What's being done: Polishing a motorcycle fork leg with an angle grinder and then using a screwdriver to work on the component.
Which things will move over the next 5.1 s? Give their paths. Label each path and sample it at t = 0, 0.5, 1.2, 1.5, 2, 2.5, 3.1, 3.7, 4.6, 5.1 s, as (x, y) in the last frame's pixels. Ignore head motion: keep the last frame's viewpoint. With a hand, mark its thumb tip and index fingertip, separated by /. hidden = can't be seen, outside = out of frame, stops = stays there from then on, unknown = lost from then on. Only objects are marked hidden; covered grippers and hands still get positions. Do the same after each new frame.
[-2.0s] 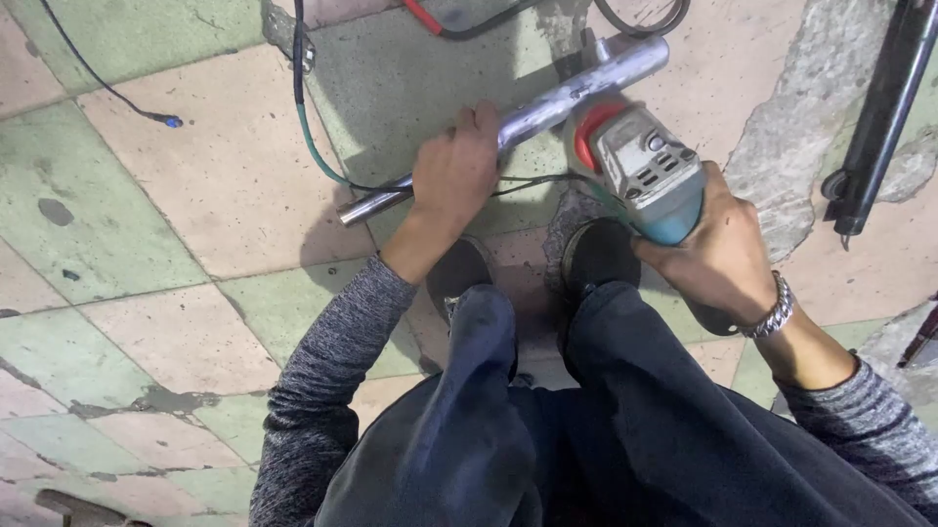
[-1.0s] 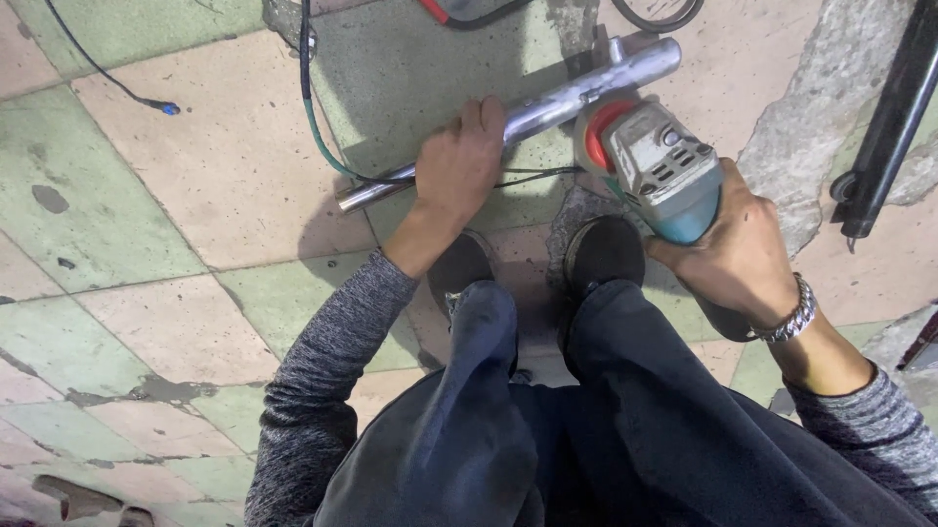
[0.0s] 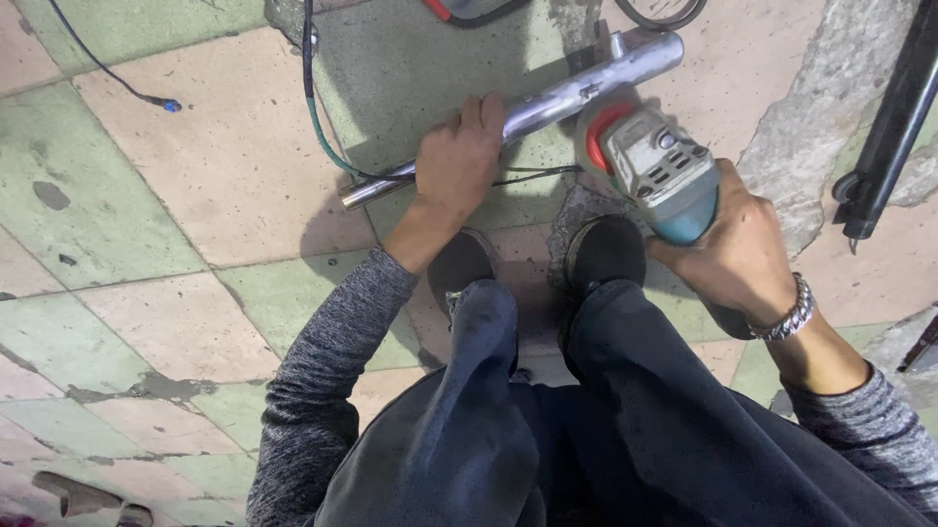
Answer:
silver motorcycle fork leg: (514, 122) (518, 120) (515, 120) (516, 122) (512, 123) (496, 124) (469, 125) (450, 133) (458, 133) (477, 132)
teal angle grinder with red wheel: (664, 176) (662, 178) (646, 178) (657, 177) (655, 173) (645, 188) (632, 214) (633, 220) (642, 214) (669, 228)
left hand: (488, 122)/(486, 103) (488, 132)/(489, 105) (494, 130)/(487, 104) (495, 128)/(487, 102) (487, 126)/(484, 107) (474, 117)/(474, 99) (469, 107)/(473, 96) (472, 114)/(467, 112) (466, 114)/(471, 102) (456, 129)/(460, 90)
right hand: (653, 245)/(687, 171) (651, 239)/(693, 178) (640, 244)/(676, 176) (648, 239)/(685, 173) (649, 237)/(689, 174) (646, 241)/(686, 184) (642, 249)/(677, 192) (649, 247)/(684, 182) (646, 245)/(691, 205) (656, 285)/(702, 226)

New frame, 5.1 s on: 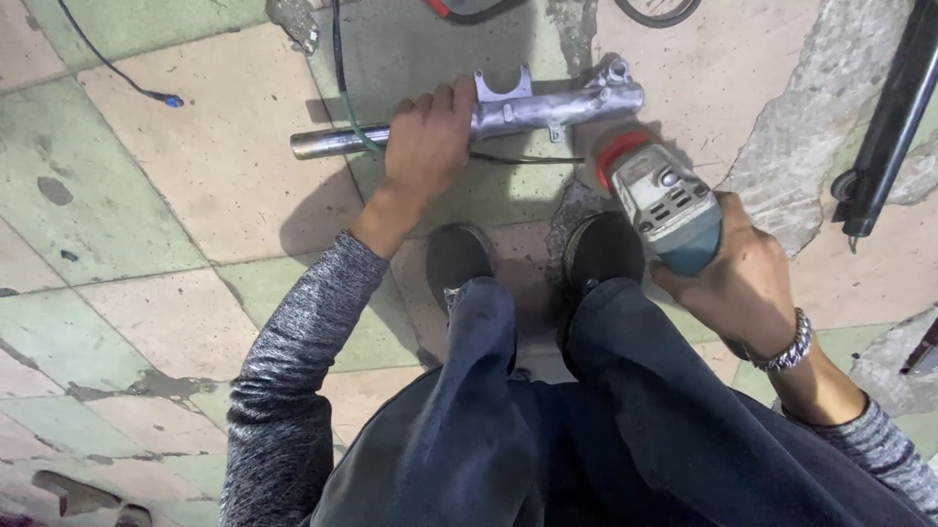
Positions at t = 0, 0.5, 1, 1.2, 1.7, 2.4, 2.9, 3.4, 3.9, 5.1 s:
silver motorcycle fork leg: (475, 120) (490, 126) (510, 128) (511, 127) (544, 128) (569, 130) stops
teal angle grinder with red wheel: (668, 208) (653, 212) (647, 213) (641, 214) (642, 219) (631, 216) (622, 223) (628, 222) (623, 224) (627, 230)
left hand: (454, 118)/(458, 77) (471, 122)/(477, 83) (481, 123)/(490, 94) (489, 128)/(487, 100) (459, 144)/(448, 131) (477, 150)/(479, 159) (477, 148)/(479, 162) (481, 144)/(481, 158) stops
right hand: (658, 265)/(702, 204) (642, 274)/(677, 217) (634, 278)/(664, 218) (630, 275)/(664, 211) (634, 279)/(666, 211) (608, 279)/(649, 228) (598, 287)/(641, 233) stops

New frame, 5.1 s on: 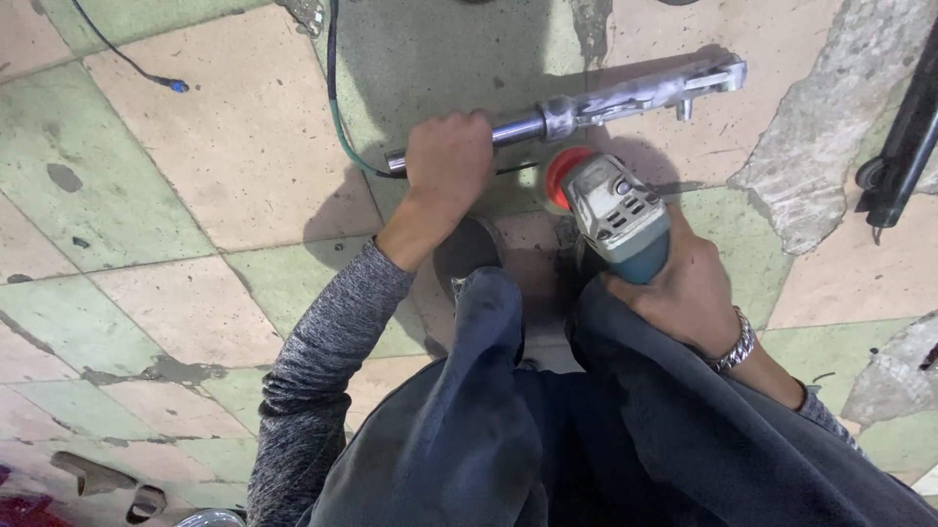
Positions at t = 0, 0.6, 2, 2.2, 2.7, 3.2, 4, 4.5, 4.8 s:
silver motorcycle fork leg: (567, 116) (576, 105) (590, 97) (591, 98) (587, 95) (585, 95) (610, 151) (563, 141) (562, 139)
teal angle grinder with red wheel: (623, 215) (631, 211) (633, 206) (632, 207) (645, 200) (648, 199) (627, 190) (655, 224) (630, 217)
left hand: (473, 132)/(472, 141) (479, 156)/(478, 164) (513, 183)/(501, 165) (515, 180)/(503, 161) (518, 177)/(504, 159) (514, 174)/(502, 155) (506, 197)/(507, 181) (491, 183)/(469, 177) (479, 182)/(467, 172)
right hand: (597, 277)/(640, 222) (603, 267)/(645, 211) (600, 272)/(644, 209) (602, 273)/(642, 213) (612, 268)/(644, 208) (618, 265)/(649, 206) (599, 255)/(644, 167) (656, 290)/(669, 221) (637, 287)/(649, 201)

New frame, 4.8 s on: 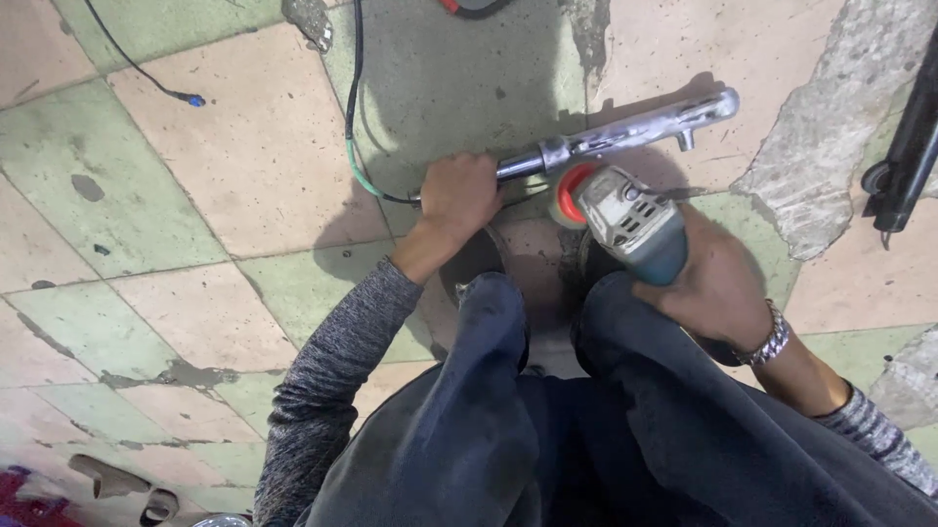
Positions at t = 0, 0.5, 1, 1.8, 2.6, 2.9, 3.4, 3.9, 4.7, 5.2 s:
silver motorcycle fork leg: (572, 149) (574, 158) (559, 189) (556, 161) (555, 164) (555, 164) (555, 164) (553, 161) (546, 157) (530, 148)
teal angle grinder with red wheel: (638, 224) (640, 233) (707, 231) (627, 234) (626, 238) (636, 234) (645, 230) (668, 218) (656, 219) (680, 210)
left hand: (490, 190)/(478, 180) (486, 180)/(482, 188) (476, 210)/(468, 216) (479, 192)/(465, 184) (483, 196)/(467, 188) (482, 194)/(466, 187) (481, 192)/(462, 191) (480, 190)/(465, 183) (478, 190)/(461, 195) (458, 185)/(442, 179)
right hand: (644, 293)/(656, 209) (625, 298)/(660, 242) (674, 295)/(717, 232) (618, 296)/(656, 240) (617, 297)/(655, 238) (620, 289)/(659, 242) (628, 288)/(667, 242) (649, 281)/(690, 230) (632, 276)/(674, 227) (654, 268)/(705, 225)

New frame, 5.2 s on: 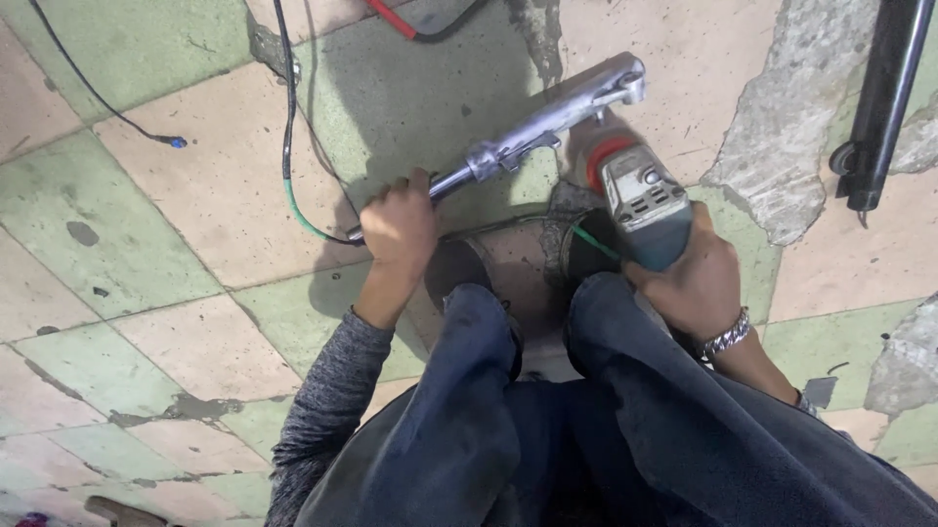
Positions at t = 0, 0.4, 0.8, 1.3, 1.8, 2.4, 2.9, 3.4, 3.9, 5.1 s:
silver motorcycle fork leg: (498, 154) (488, 158) (481, 159) (485, 152) (487, 150) (490, 155) (488, 153) (496, 169) (507, 156) (501, 31)
teal angle grinder with red wheel: (646, 205) (631, 199) (624, 197) (643, 198) (667, 194) (655, 184) (650, 169) (642, 154) (623, 151) (705, 157)
left hand: (431, 195)/(415, 190) (400, 181)/(406, 197) (391, 183)/(399, 199) (399, 179)/(403, 190) (411, 188)/(406, 181) (421, 203)/(407, 196) (431, 211)/(418, 206) (437, 218)/(426, 218) (465, 212)/(457, 222) (468, 134)/(464, 114)
right hand: (625, 264)/(672, 219) (619, 258)/(663, 207) (613, 255)/(664, 197) (611, 254)/(660, 206) (627, 239)/(679, 199) (604, 236)/(665, 187) (594, 220)/(650, 170) (577, 213)/(634, 158) (569, 214)/(625, 155) (662, 224)/(726, 149)

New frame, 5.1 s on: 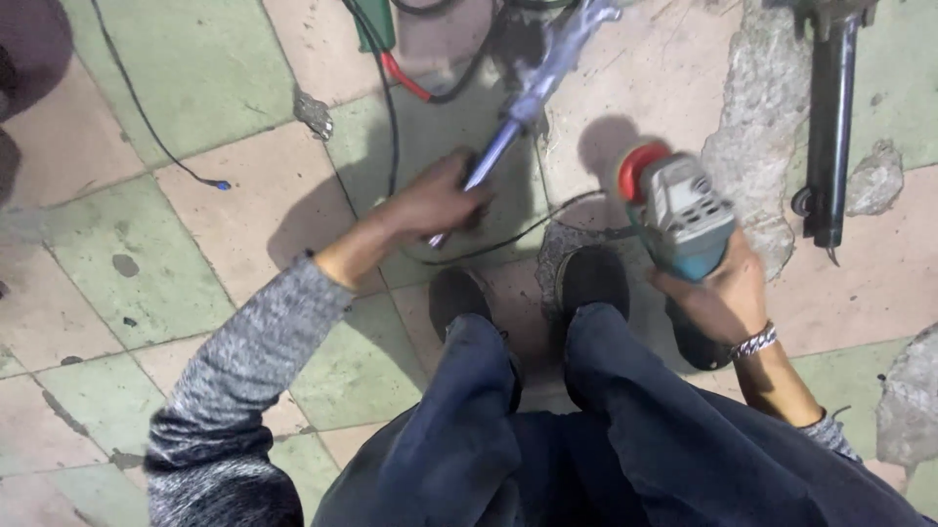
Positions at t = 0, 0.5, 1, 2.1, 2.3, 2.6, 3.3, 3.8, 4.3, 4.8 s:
silver motorcycle fork leg: (519, 117) (472, 62) (514, 34) (483, 144) (482, 153) (483, 158) (480, 161) (395, 150) (353, 163) (357, 137)
teal angle grinder with red wheel: (686, 220) (672, 219) (650, 207) (572, 204) (577, 207) (577, 211) (583, 213) (571, 190) (547, 187) (550, 208)
left hand: (489, 191)/(487, 177) (434, 24)/(444, 26) (577, 31)/outside (543, 126)/(493, 161) (540, 137)/(502, 164) (538, 151)/(510, 162) (537, 169)/(506, 171) (469, 155)/(428, 125) (416, 148)/(396, 159) (383, 124)/(375, 135)
right hand: (653, 275)/(703, 214) (653, 276)/(690, 218) (639, 265)/(663, 212) (577, 229)/(599, 178) (575, 231)/(599, 194) (578, 229)/(604, 212) (581, 234)/(603, 203) (581, 239)/(597, 169) (566, 241)/(573, 167) (564, 265)/(568, 200)

